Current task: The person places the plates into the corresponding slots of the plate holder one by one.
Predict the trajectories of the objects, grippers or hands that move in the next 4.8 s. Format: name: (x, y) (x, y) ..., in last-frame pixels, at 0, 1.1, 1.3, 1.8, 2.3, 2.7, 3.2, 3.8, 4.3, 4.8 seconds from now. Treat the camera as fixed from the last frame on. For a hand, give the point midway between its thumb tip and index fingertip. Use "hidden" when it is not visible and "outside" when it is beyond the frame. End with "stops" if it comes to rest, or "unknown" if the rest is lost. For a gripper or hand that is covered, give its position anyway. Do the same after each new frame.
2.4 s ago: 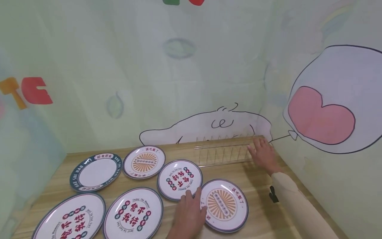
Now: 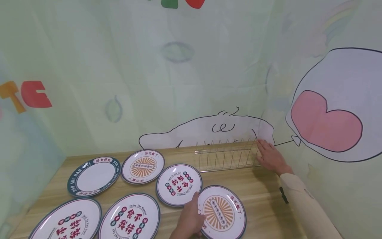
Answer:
white plate with orange sunburst: (220, 213) (207, 194) (205, 184) (200, 162) (198, 149) (199, 146) (200, 145) (200, 155) stops
left hand: (194, 203) (188, 173) (186, 164) (185, 142) (185, 132) (187, 130) (189, 130) (192, 133) stops

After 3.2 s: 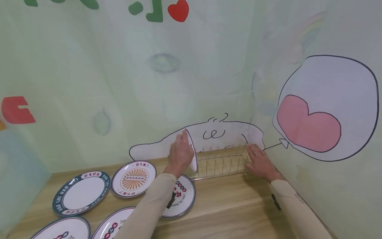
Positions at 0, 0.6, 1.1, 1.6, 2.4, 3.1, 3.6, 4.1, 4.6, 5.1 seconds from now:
white plate with orange sunburst: (192, 152) (193, 162) (194, 163) (193, 164) (194, 165) (194, 166) (194, 165) (190, 157) stops
left hand: (180, 137) (184, 141) (184, 142) (183, 143) (183, 145) (183, 146) (184, 145) (172, 151) (159, 184) (154, 190)

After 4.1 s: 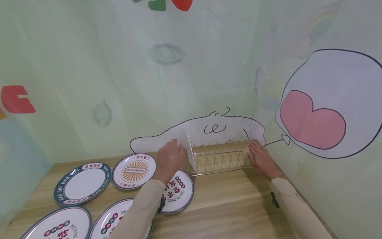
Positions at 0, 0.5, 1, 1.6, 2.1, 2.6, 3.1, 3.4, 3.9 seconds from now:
small white plate with red characters: (174, 191) (174, 191) (172, 191) (172, 191) (173, 188) (173, 188) (165, 184) (165, 176) (176, 154)
left hand: (173, 145) (160, 177) (155, 183) (152, 183) (154, 175) (152, 173) (147, 164) (146, 152) (157, 130)

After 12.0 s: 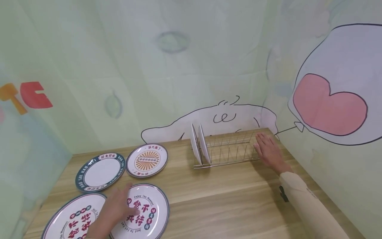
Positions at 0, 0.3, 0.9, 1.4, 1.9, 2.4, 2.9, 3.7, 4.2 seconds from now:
white plate with red characters: (139, 212) (137, 212) (140, 213) (157, 203) (195, 180) (214, 155) (216, 143) stops
left hand: (129, 196) (126, 192) (130, 187) (147, 175) (183, 151) (201, 132) (207, 130) (207, 126) (208, 127)

